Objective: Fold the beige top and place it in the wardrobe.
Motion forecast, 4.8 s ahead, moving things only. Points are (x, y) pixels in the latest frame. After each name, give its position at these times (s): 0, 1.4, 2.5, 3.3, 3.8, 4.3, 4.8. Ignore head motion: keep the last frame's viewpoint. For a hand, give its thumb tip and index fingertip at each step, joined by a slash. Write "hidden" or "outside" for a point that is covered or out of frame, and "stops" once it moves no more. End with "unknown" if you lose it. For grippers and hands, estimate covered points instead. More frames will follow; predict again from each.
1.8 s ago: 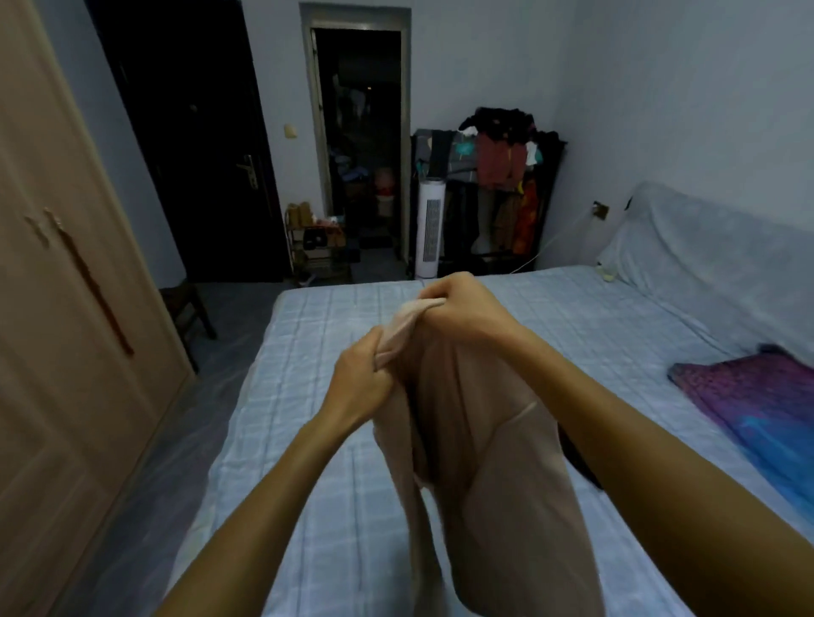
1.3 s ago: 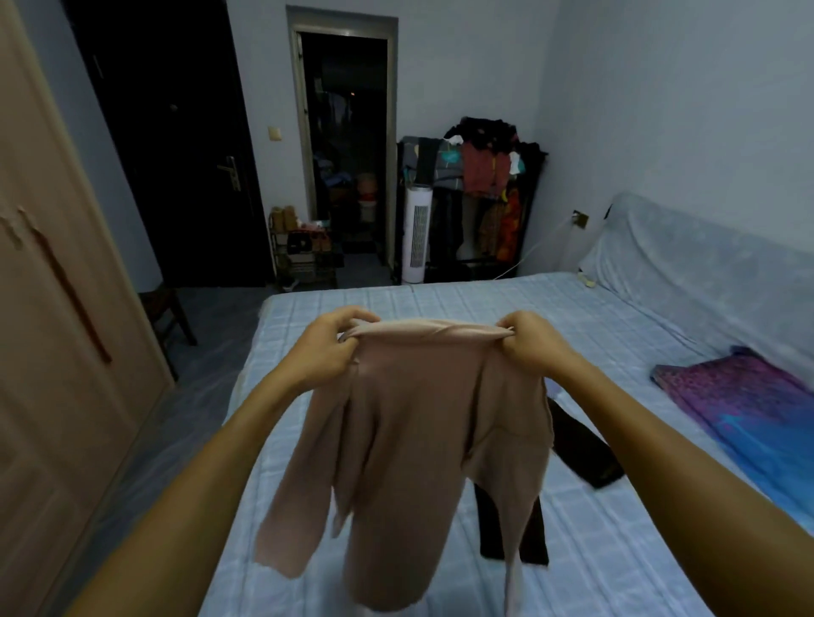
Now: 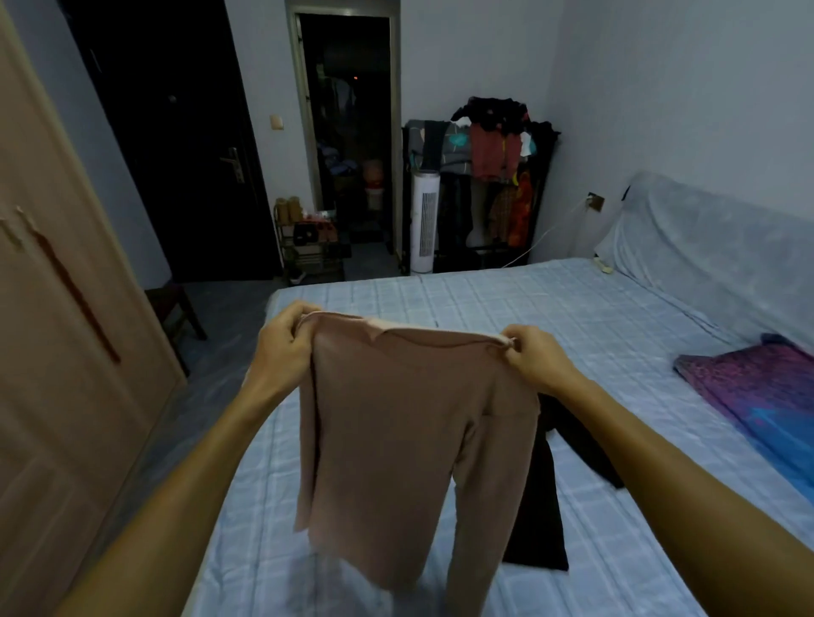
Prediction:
beige long-sleeved top: (394, 445) (409, 487) (396, 516) (398, 501) (402, 523) stops
left hand: (314, 312)/(330, 318) (387, 449)/(376, 440) (286, 464)/(287, 466) outside/(396, 607) outside (425, 528)/(425, 512) (464, 569)/(472, 551)
right hand: (503, 348)/(497, 353) (422, 451)/(425, 439) (379, 483)/(381, 464) (454, 612)/(453, 566) outside (484, 507)/(496, 497) (491, 549)/(509, 554)

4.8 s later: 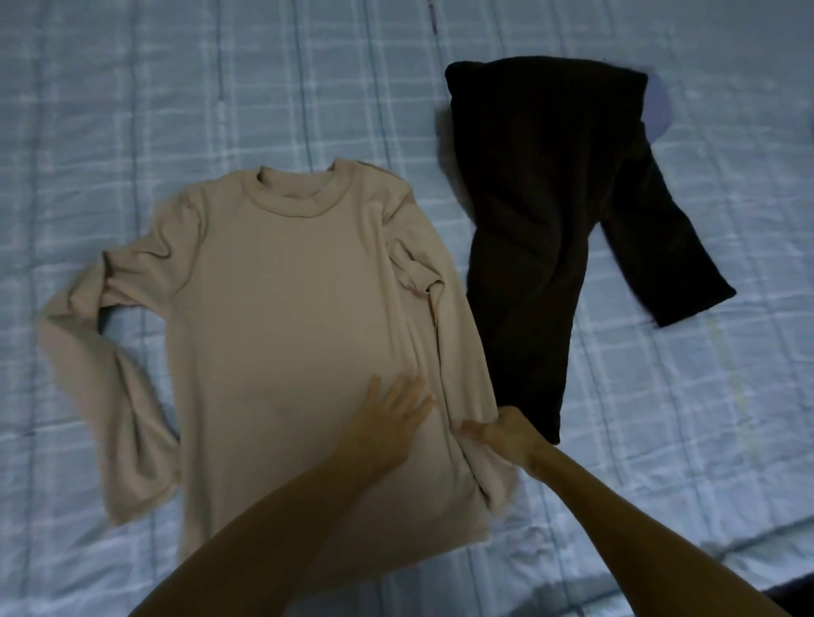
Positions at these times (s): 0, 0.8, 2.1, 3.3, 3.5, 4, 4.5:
beige long-sleeved top: (318, 363) (311, 384) (319, 381) (321, 377) (326, 377) (353, 382) (315, 398)
left hand: (404, 440)/(421, 405) (275, 421)/(259, 405) (354, 489)/(345, 509) (276, 485)/(248, 465) (230, 545)/(186, 526) (364, 566)/(359, 531) outside/(322, 567)
right hand: (452, 423)/(476, 413) (347, 485)/(353, 473) (439, 401)/(438, 399) (423, 457)/(427, 447) (391, 488)/(388, 457) (464, 502)/(485, 479) (364, 614)/(362, 595)

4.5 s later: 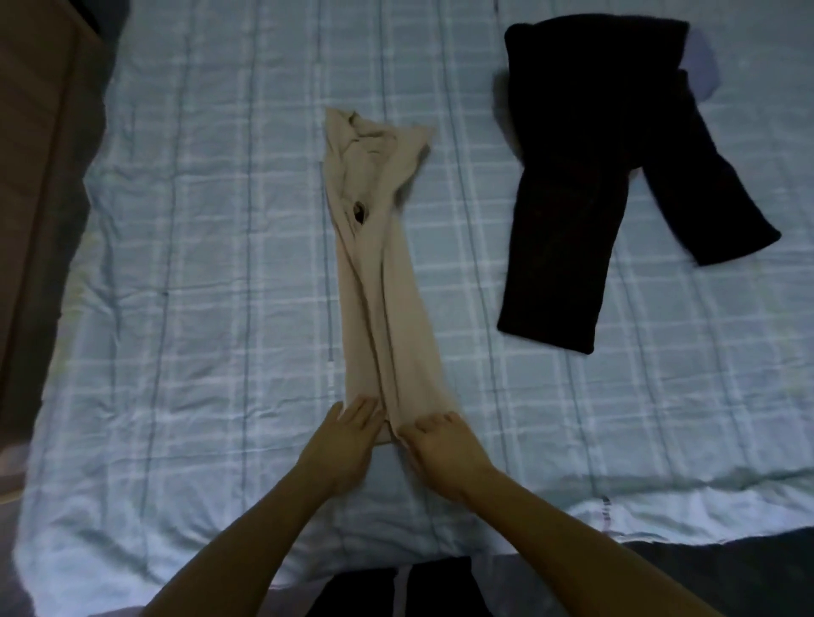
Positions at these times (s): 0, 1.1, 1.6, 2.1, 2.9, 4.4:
beige long-sleeved top: (379, 280) (375, 294) (378, 281) (379, 271) (411, 334) (382, 292)
left hand: (363, 461)/(372, 428) (395, 426)/(384, 435) (376, 403)/(374, 360) (393, 360)/(393, 333) (426, 260)/(416, 222) (364, 278)/(341, 255)
right hand: (409, 445)/(406, 442) (416, 427)/(428, 430) (397, 406)/(391, 351) (390, 366)/(393, 338) (423, 438)/(419, 412) (415, 289)/(411, 267)

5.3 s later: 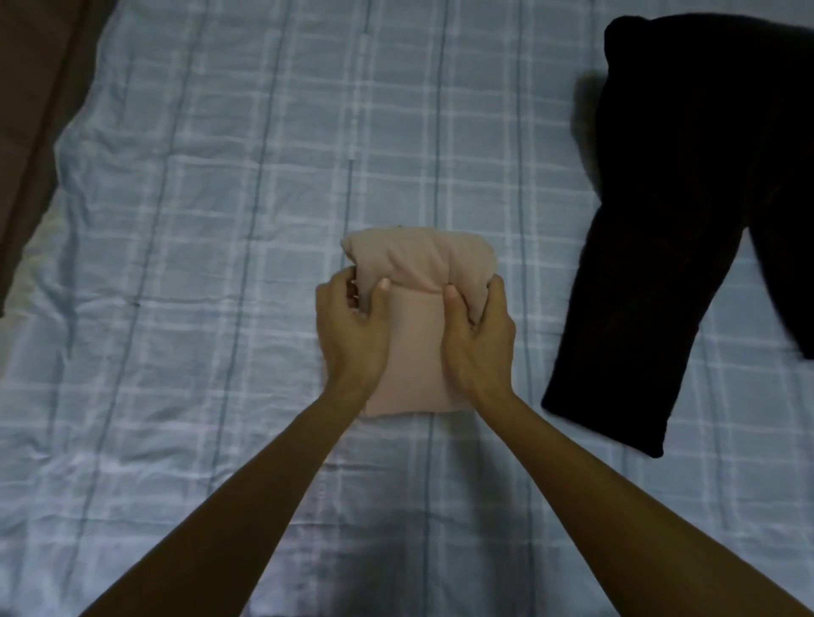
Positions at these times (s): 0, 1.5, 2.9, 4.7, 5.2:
beige long-sleeved top: (417, 321) (410, 264) hidden hidden hidden
left hand: (381, 280)/(364, 275) (362, 338)/(390, 272) unknown
right hand: (452, 286)/(460, 286) (451, 335)/(432, 265) unknown

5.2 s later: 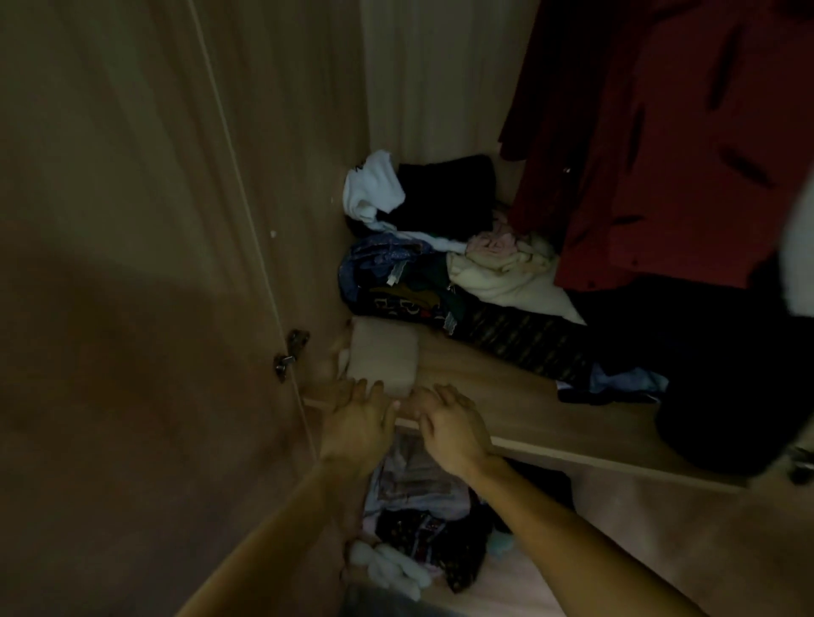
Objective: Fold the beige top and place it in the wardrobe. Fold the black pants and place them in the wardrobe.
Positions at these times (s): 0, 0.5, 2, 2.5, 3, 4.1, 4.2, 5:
left hand: (394, 404)/(378, 402) outside/(374, 563) unknown
right hand: (423, 408)/(423, 388) outside/(464, 564) unknown

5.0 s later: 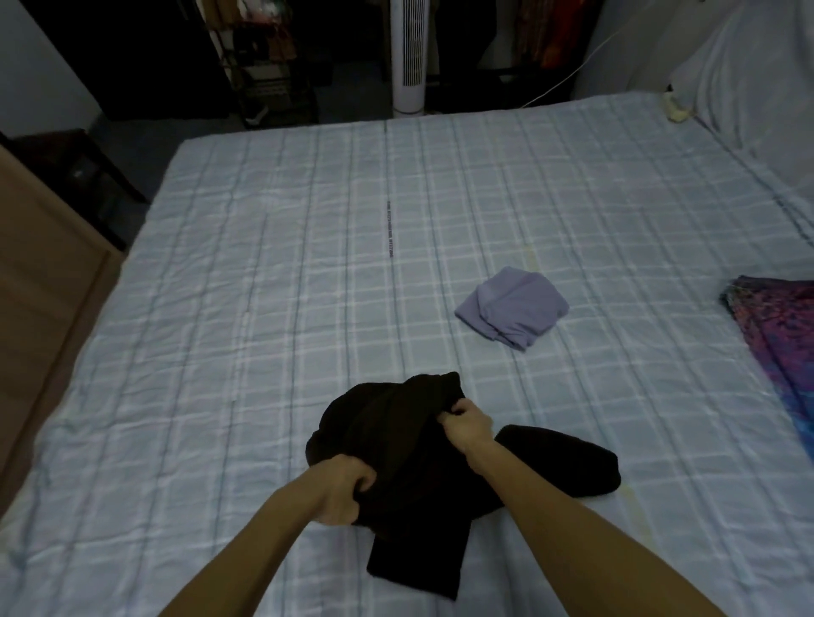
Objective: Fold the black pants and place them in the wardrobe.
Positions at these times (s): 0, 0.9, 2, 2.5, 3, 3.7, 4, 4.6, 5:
black pants: (420, 471) (391, 494) (419, 370) (487, 240) outside (441, 356) (464, 468) (445, 566) (433, 536)
left hand: (349, 505)/(351, 495) (362, 431)/(375, 420) outside outside unknown
right hand: (434, 408)/(441, 410) (400, 468)/(418, 393) (548, 86)/(521, 8) outside unknown

